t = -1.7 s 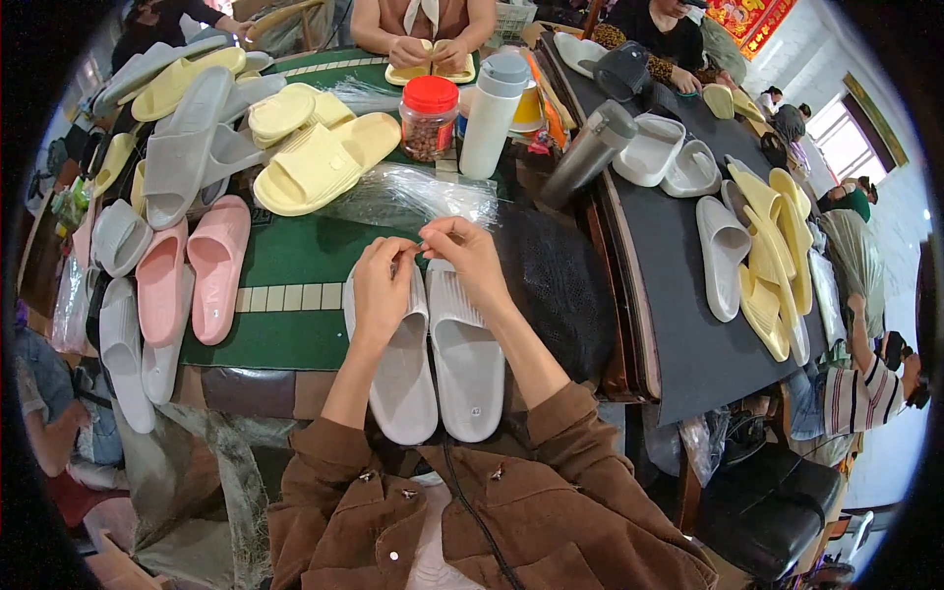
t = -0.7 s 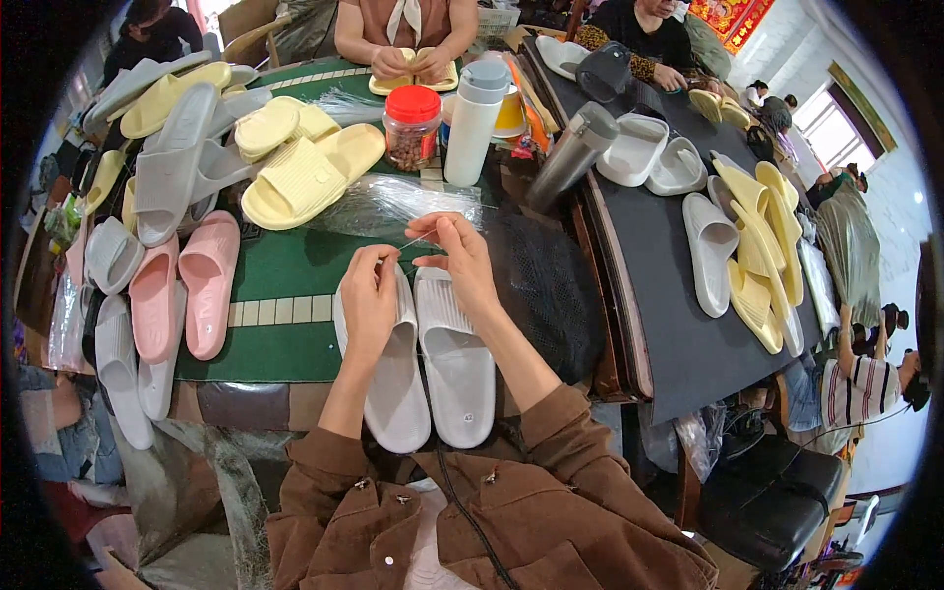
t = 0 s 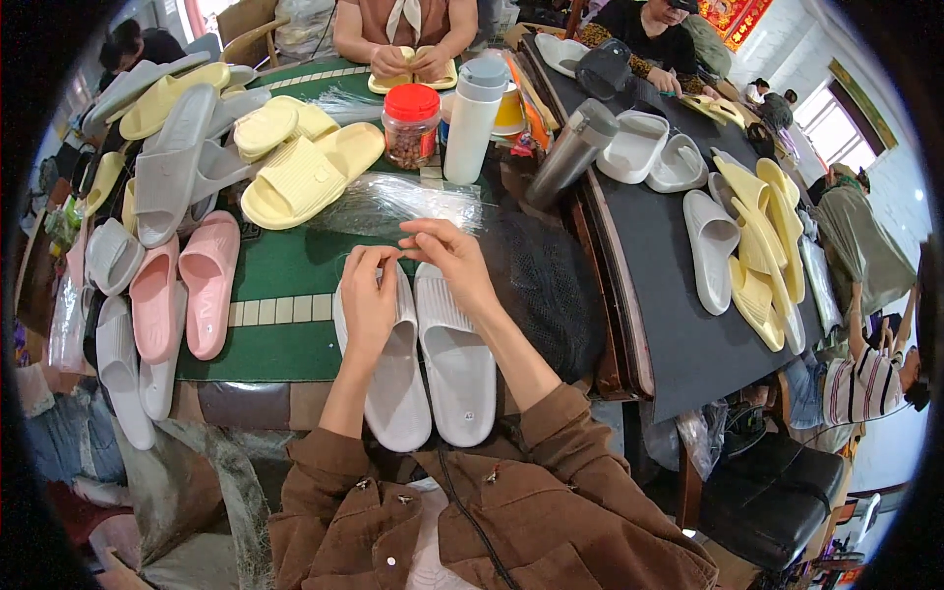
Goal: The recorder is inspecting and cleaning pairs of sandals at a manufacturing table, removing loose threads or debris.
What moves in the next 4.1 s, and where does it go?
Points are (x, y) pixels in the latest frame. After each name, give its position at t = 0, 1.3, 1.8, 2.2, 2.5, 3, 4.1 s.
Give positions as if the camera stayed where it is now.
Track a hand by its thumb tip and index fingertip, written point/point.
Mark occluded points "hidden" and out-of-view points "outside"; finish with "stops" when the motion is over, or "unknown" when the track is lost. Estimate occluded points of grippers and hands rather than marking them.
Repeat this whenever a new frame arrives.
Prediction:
clear plastic tag string: (406, 251) (497, 273) (567, 265) hidden hidden hidden hidden
right hand: (422, 233)/(410, 214) (546, 239)/(522, 229) (672, 291)/(657, 274) (746, 300)/(734, 280) (755, 304)/(745, 291) (695, 282)/(724, 274) (773, 271)/(784, 265)

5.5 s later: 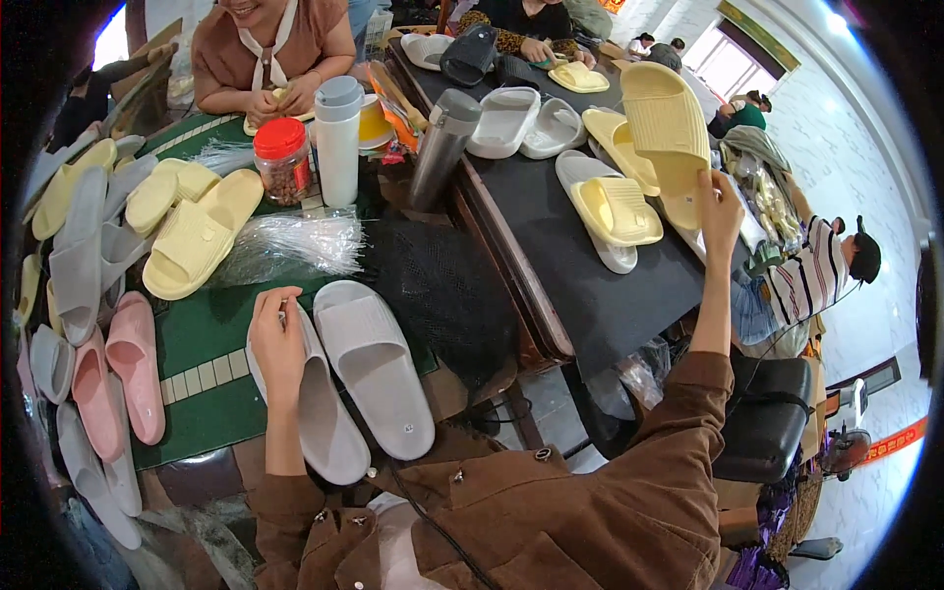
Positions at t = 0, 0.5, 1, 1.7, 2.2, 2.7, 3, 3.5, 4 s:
yellow slide sandal (left foot): (617, 211) (555, 215) (559, 210) (556, 209) (552, 221) (568, 280) (563, 283) (564, 284) (593, 254)
yellow slide sandal (right foot): (668, 140) (662, 135) (625, 148) (574, 155) (586, 173) (607, 235) (598, 232) (597, 231) (634, 212)
right hand: (702, 173)/(706, 174) (709, 163)/(709, 167) (658, 160)/(664, 166) (590, 185)/(597, 167) (576, 187)/(587, 188) (601, 249)/(613, 250) (592, 252)/(603, 242) (592, 260)/(596, 248) (620, 230)/(636, 246)

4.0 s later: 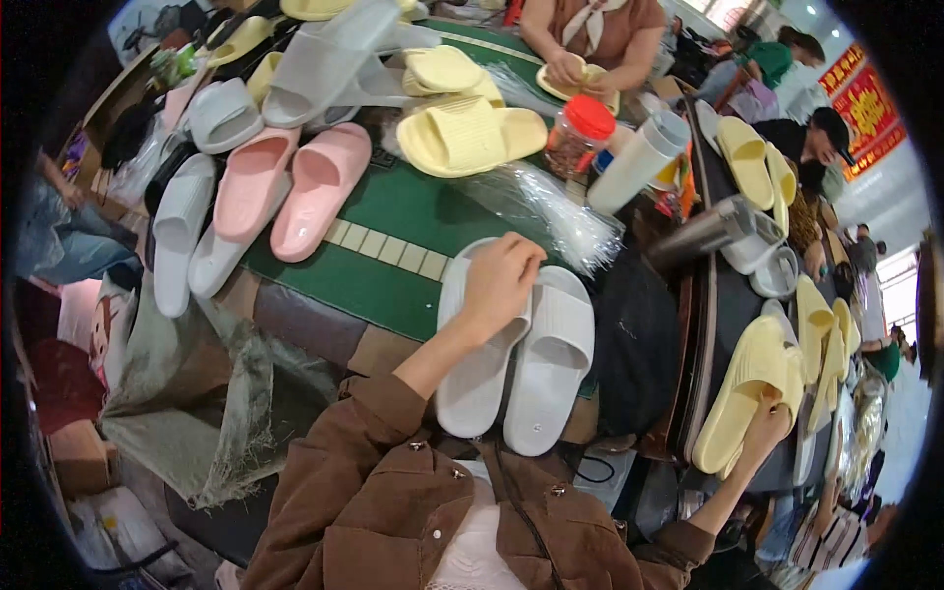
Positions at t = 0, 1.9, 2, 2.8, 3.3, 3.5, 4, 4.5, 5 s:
light grey slide sandal (left foot): (476, 351) (476, 319) (478, 320) (479, 320) (492, 324) stops
clear plastic tag string: hidden hidden hidden (480, 404) (443, 427) (436, 476) (611, 368) (603, 313) (590, 307)
yellow slide sandal (right foot): (788, 383) (763, 412) stops
left hand: (535, 260)/(536, 259) (508, 380)/(530, 339) (508, 384)/(528, 341) (509, 381)/(526, 339) (508, 349)/(527, 343) (496, 331)/(510, 335) (512, 384)/(495, 395) (514, 384)/(512, 380) (506, 384)/(516, 372)
right hand: (767, 389)/(767, 409) (501, 459)/(478, 424) (514, 436)/(498, 408) (535, 379)/(523, 368) (502, 402)/(484, 404) (491, 436)/(477, 443) (530, 375)/(512, 361) (562, 355)/(542, 356) (553, 353)/(531, 359)

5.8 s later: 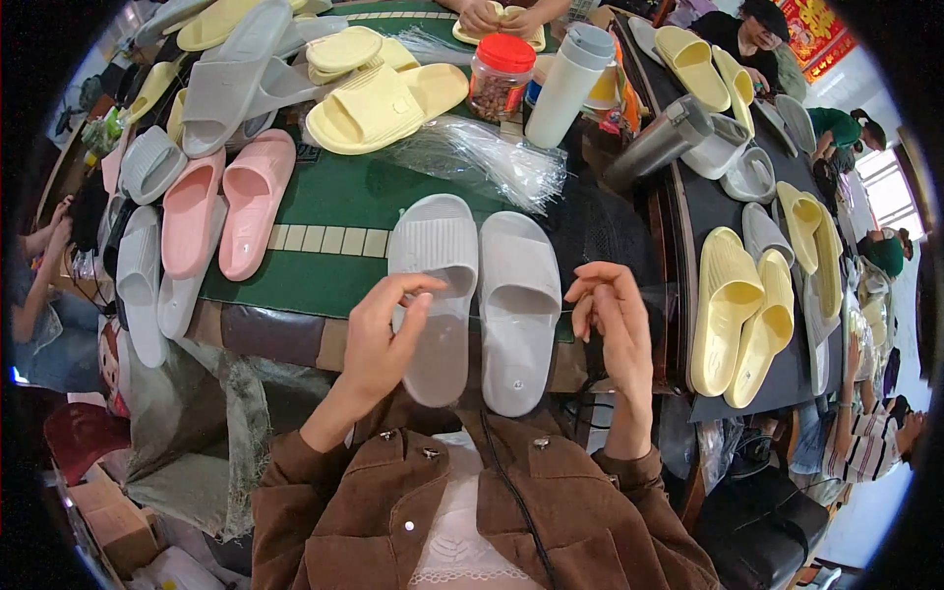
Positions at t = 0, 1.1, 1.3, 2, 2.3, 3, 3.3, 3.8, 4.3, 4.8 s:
light grey slide sandal (left foot): (437, 295) (436, 284) (437, 283) (410, 274) (385, 268) (381, 270) (382, 271) (376, 268) (284, 237) (188, 226)
light grey slide sandal (right foot): (519, 311) (519, 311) (519, 311) (491, 300) (464, 297) (464, 297) (462, 297) (445, 292) (383, 236) (280, 205)
clear plastic tag string: (605, 245) (620, 275) (591, 288) hidden hidden hidden hidden hidden hidden hidden
yellow slide sandal (left foot): (726, 310) (726, 310) (726, 310) (726, 310) (722, 313) (726, 308) (720, 310) (535, 330) (500, 311) (437, 298)
yellow slide sandal (right foot): (765, 326) (765, 326) (765, 326) (773, 317) (771, 319) (780, 304) (779, 298) (613, 267) (552, 262) (509, 275)
left hand: (426, 301)/(432, 287) (459, 327)/(451, 285) (476, 327)/(455, 269) (447, 295)/(427, 258) (421, 286)/(405, 255) (428, 285)/(408, 251) (427, 284)/(410, 252) (421, 283)/(409, 268) (353, 256)/(330, 228) (250, 220)/(222, 206)
right hand: (598, 288)/(579, 266) (654, 321)/(643, 291) (633, 321)/(621, 297) (760, 320)/(760, 316) (749, 319)/(764, 321) (757, 304)/(757, 324) (757, 309)/(758, 323) (596, 306)/(600, 295) (537, 294)/(537, 268) (477, 278)/(495, 285)

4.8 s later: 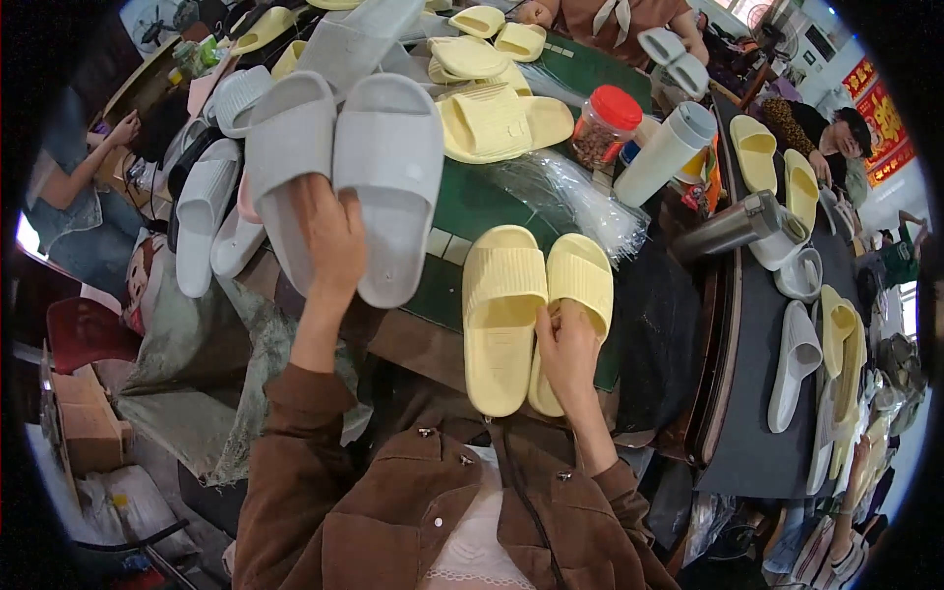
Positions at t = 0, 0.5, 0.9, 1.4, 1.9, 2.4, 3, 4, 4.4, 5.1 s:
light grey slide sandal (left foot): (292, 174) (240, 70) (240, 101) (268, 101) stops
light grey slide sandal (right foot): (388, 187) (308, 74) (302, 89) (349, 93) stops
yellow slide sandal (left foot): (501, 319) (501, 320) (497, 318) (501, 321) (506, 325) (513, 330) (527, 326) (527, 326) (527, 326) (515, 326)
yellow slide sandal (right foot): (575, 316) (574, 317) (572, 319) (571, 325) (574, 331) (583, 342) stops
left hand: (347, 191)/(322, 168) (273, 60)/(260, 51) (266, 90)/(239, 74) (485, 252)/(498, 216) (537, 294)/(546, 282) (536, 320)/(552, 300) (546, 354)/(570, 341) (510, 354)/(528, 347) (476, 394)/(492, 377) (551, 366)/(533, 323)
right hand: (543, 311)/(556, 322) (539, 315)/(552, 318) (534, 314)/(548, 318) (539, 318)/(551, 322) (564, 333)/(557, 312) (608, 352)/(597, 333) (642, 339)/(630, 333) (605, 379)/(595, 372) (602, 395)/(597, 390) (558, 344)/(562, 326)

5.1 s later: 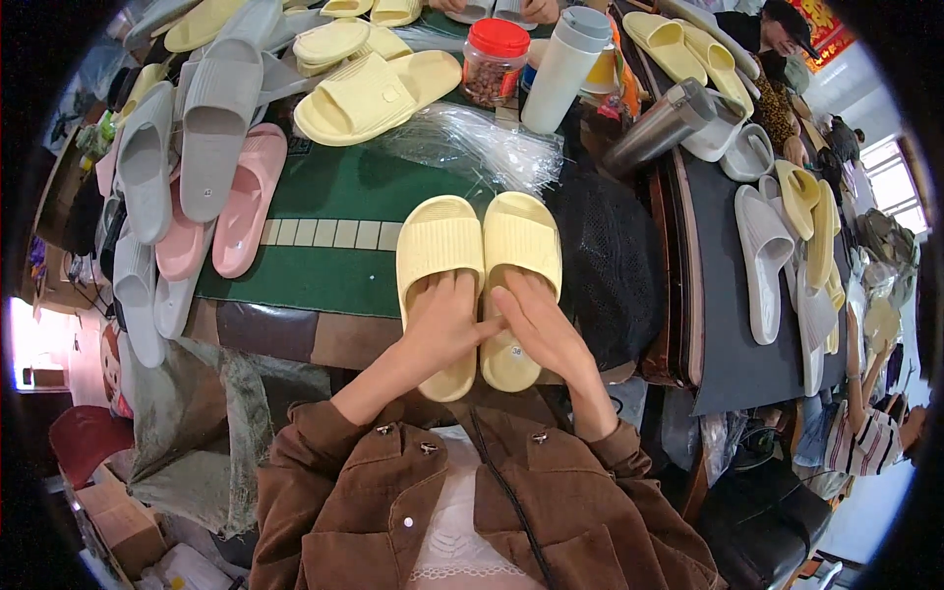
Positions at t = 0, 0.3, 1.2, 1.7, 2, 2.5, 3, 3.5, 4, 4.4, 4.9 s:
left hand: (501, 321)/(470, 282) (495, 309)/(470, 291) (512, 322)/(468, 281) (508, 313)/(469, 287) (506, 315)/(469, 287) (506, 308)/(472, 288) (510, 308)/(472, 287) (509, 307)/(472, 288) (508, 303)/(472, 286) (509, 302)/(472, 287) (500, 304)/(470, 281)
right hand: (498, 297)/(499, 277) (489, 296)/(493, 278) (515, 276)/(499, 264) (496, 290)/(496, 289) (498, 285)/(496, 285) (503, 323)/(512, 272) (540, 208)/(541, 202) (526, 191)/(533, 189) (510, 186)/(504, 172) (500, 195)/(497, 189) (500, 213)/(494, 207)

